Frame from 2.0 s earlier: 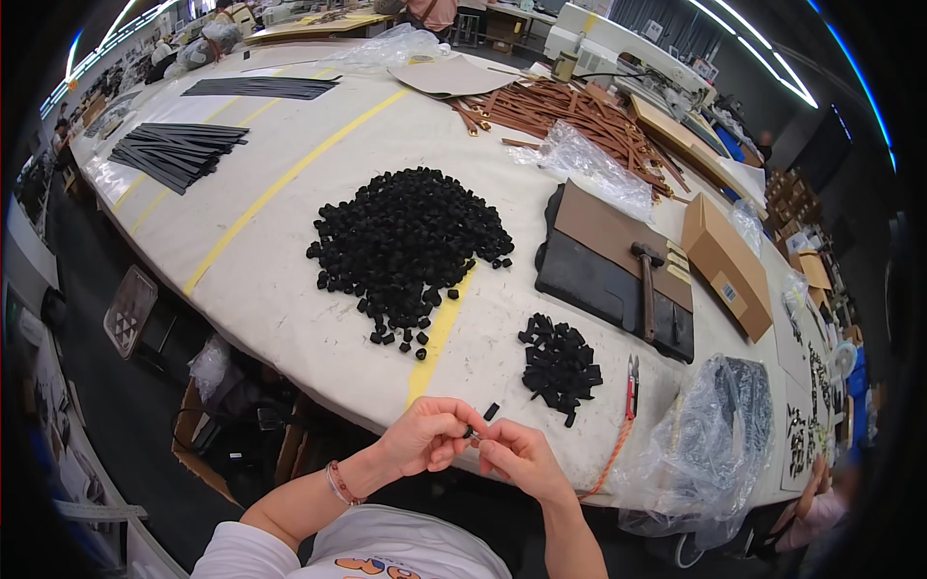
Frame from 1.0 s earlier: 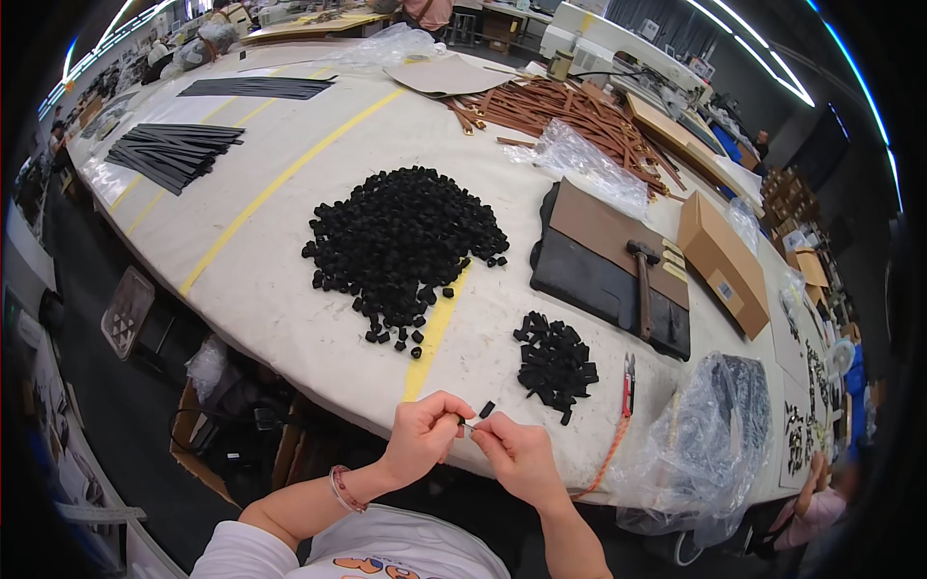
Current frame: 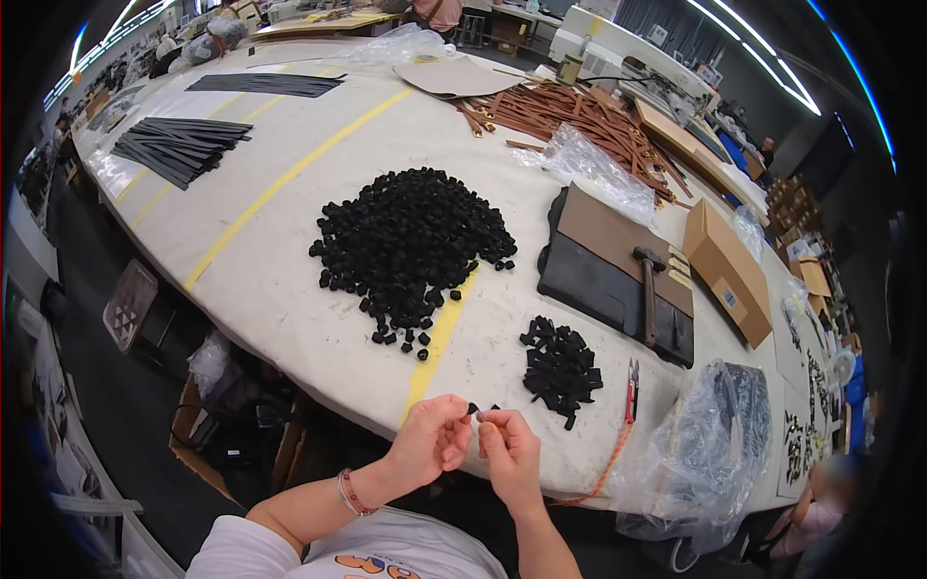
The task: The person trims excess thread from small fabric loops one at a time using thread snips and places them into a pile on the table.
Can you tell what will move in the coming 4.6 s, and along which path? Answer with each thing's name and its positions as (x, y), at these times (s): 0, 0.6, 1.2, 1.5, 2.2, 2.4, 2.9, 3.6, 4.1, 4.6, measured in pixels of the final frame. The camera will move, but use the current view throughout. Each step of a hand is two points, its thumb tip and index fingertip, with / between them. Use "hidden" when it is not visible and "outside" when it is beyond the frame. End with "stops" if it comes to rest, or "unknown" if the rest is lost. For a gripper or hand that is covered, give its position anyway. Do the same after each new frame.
small metal thread snips: (482, 418) (498, 414) (485, 422) (499, 416) (504, 426) (506, 425) (503, 441) (503, 420) (481, 428) (477, 442)
small black fabric loop: (495, 408) (495, 408) (466, 416) (472, 412) (483, 414) (486, 421) (477, 430) (483, 430) (469, 422) (468, 434)
left hand: (456, 400)/(460, 416) (443, 373)/(445, 387) (453, 404)/(456, 399) (458, 403)/(465, 407) (471, 421)/(470, 419) (475, 428)/(470, 423) (469, 429)/(467, 428) (471, 429)/(471, 426) (461, 418)/(471, 412) (460, 428)/(471, 429)
right hand: (490, 425)/(491, 420) (495, 417)/(498, 405) (474, 426)/(478, 412) (476, 421)/(481, 412) (486, 421)/(488, 416) (489, 424)/(491, 419) (482, 435)/(487, 428) (479, 428)/(486, 427) (485, 432)/(476, 434) (483, 447)/(478, 450)

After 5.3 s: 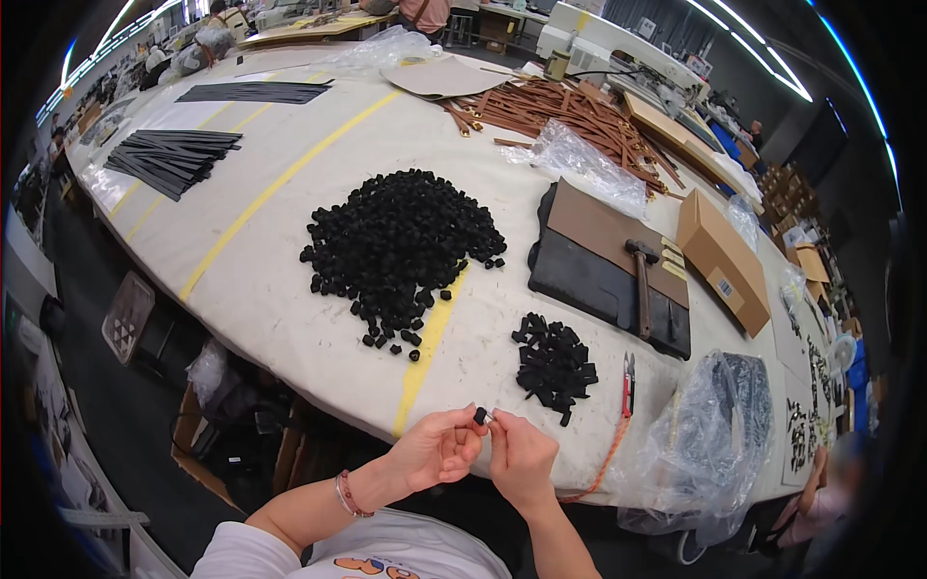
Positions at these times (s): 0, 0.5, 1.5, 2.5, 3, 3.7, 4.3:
small metal thread snips: (494, 420) (572, 409) (511, 432) (506, 433) (506, 428) (507, 435) (499, 441)
small black fabric loop: (479, 415) (416, 355) hidden hidden hidden hidden hidden
small black fabric loop: hidden hidden (493, 439) (488, 429) (490, 427) (484, 438) (480, 454)
left hand: (467, 409)/(478, 431) (403, 357)/(419, 369) (487, 430)/(489, 430) (478, 427)/(487, 428) (481, 429)/(480, 431) (478, 441)/(477, 441) (472, 452)/(471, 451)
right hand: (494, 422)/(500, 416) (555, 417)/(569, 413) (500, 444)/(501, 438) (490, 435)/(498, 430) (490, 436)/(490, 433) (488, 442)/(489, 437) (486, 456)/(489, 447)

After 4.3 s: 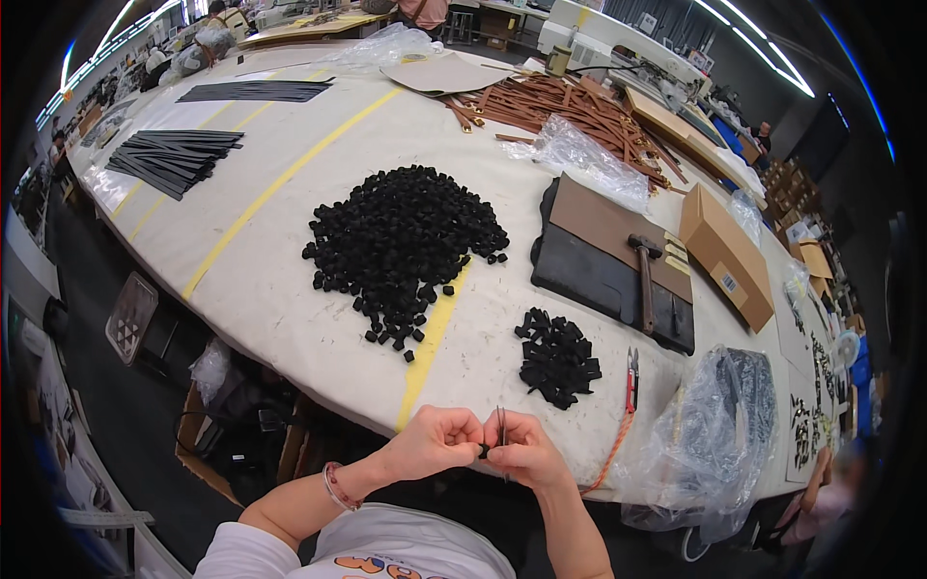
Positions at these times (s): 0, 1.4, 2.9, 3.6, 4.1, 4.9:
small metal thread snips: (503, 437) (476, 443) (581, 404) (572, 420) (522, 429) (515, 444)
small black fabric loop: (484, 450) (467, 436) hidden hidden hidden hidden
small black fabric loop: hidden hidden hidden (552, 411) (495, 427) (484, 435)
left hand: (475, 448)/(475, 447) (460, 436)/(472, 435) (413, 352)/(428, 370) (487, 410)/(495, 410) (489, 426)/(495, 423) (479, 430)/(476, 436)
right hand: (490, 452)/(493, 443) (483, 451)/(471, 450) (578, 406)/(582, 397) (554, 421)/(558, 416) (503, 436)/(500, 428) (490, 438)/(497, 432)

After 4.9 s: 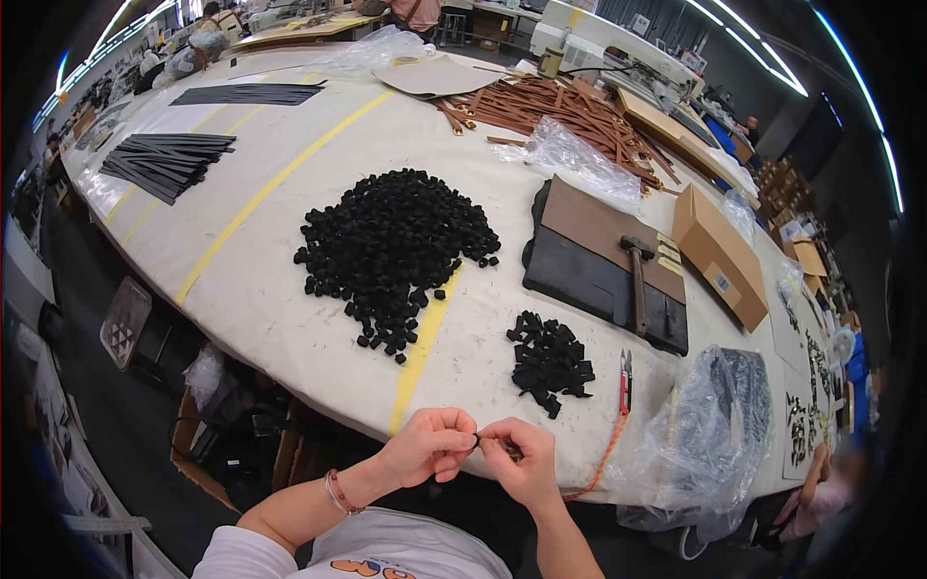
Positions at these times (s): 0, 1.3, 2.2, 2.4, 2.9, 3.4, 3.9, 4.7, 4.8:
small metal thread snips: (508, 447) (479, 425) (472, 447) (475, 435) (494, 423) (568, 415) (568, 407) (508, 423) (508, 421)
small black fabric loop: (477, 439) (466, 420) (462, 438) (464, 429) (479, 418) (449, 381) (422, 346) stops
left hand: (472, 434)/(469, 439) (459, 419)/(461, 415) (455, 437)/(469, 435) (457, 428)/(470, 424) (464, 413)/(477, 436) (400, 351)/(415, 370) (441, 383)/(454, 398) (472, 419)/(477, 414) (472, 422)/(477, 416)
right hand: (483, 442)/(490, 436) (479, 427)/(477, 430) (477, 452)/(476, 453) (479, 441)/(481, 442) (491, 424)/(498, 418) (544, 416)/(557, 407) (563, 408)/(566, 404) (485, 428)/(487, 425) (485, 426)/(487, 424)

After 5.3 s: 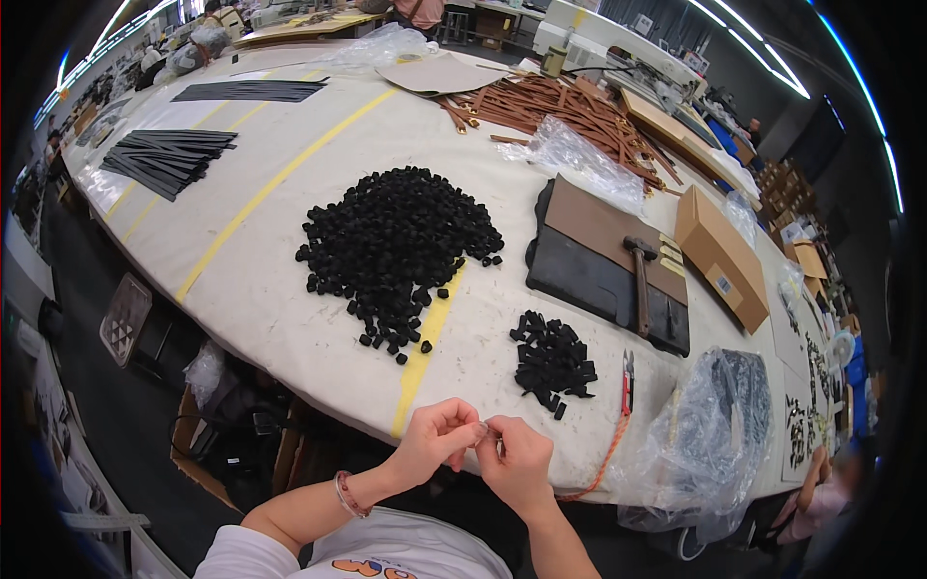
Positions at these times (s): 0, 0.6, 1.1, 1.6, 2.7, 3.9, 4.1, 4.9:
small metal thread snips: (498, 441) (502, 439) (487, 422) (480, 431) (491, 424) (514, 436) (508, 440) (517, 436)
small black fabric loop: (484, 428) (479, 450) (471, 423) (466, 424) (479, 421) hidden hidden hidden
small black fabric loop: (559, 411) (559, 411) (559, 411) (559, 411) (559, 411) (491, 444) (489, 438) (484, 444)
left hand: (477, 429)/(476, 430) (474, 451)/(473, 449) (464, 419)/(463, 419) (460, 424)/(471, 421) (468, 415)/(478, 436) (485, 436)/(487, 439) (484, 435)/(485, 438) (477, 445)/(477, 448)
right hand: (490, 430)/(492, 426) (486, 451)/(490, 444) (489, 428)/(484, 428) (483, 439)/(471, 440) (495, 428)/(498, 421) (498, 447)/(497, 442) (492, 445)/(492, 440) (490, 446)/(491, 439)

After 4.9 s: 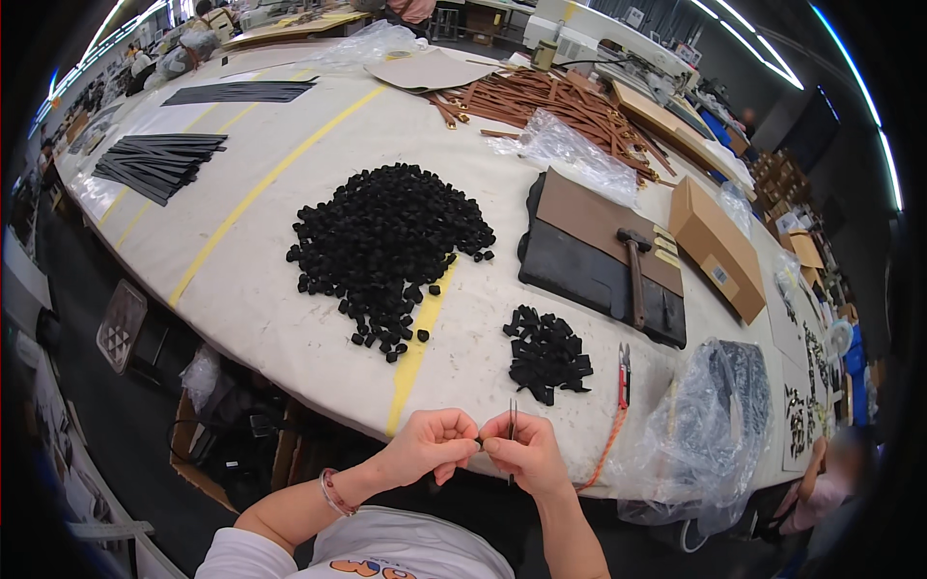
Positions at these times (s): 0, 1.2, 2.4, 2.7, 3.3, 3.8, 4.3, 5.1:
small metal thread snips: (513, 433) (475, 438) (479, 423) (508, 412) (529, 426) (512, 427) (501, 432) (501, 439)
small black fabric loop: (479, 441) (464, 430) (469, 416) (442, 378) hidden hidden hidden hidden
small black fabric loop: hidden hidden hidden hidden (514, 423) (481, 419) (483, 427) (479, 454)
left hand: (473, 443)/(473, 445) (455, 428)/(469, 426) (454, 407)/(461, 423) (429, 377)/(437, 390) (468, 409)/(475, 416) (471, 423)/(474, 419) (471, 432)/(468, 427) (476, 452)/(473, 450)
right hand: (486, 443)/(486, 436) (478, 443)/(472, 442) (476, 426)/(477, 421) (505, 408)/(513, 400) (531, 426)/(530, 419) (485, 432)/(489, 427) (490, 429)/(492, 424) (483, 454)/(492, 449)

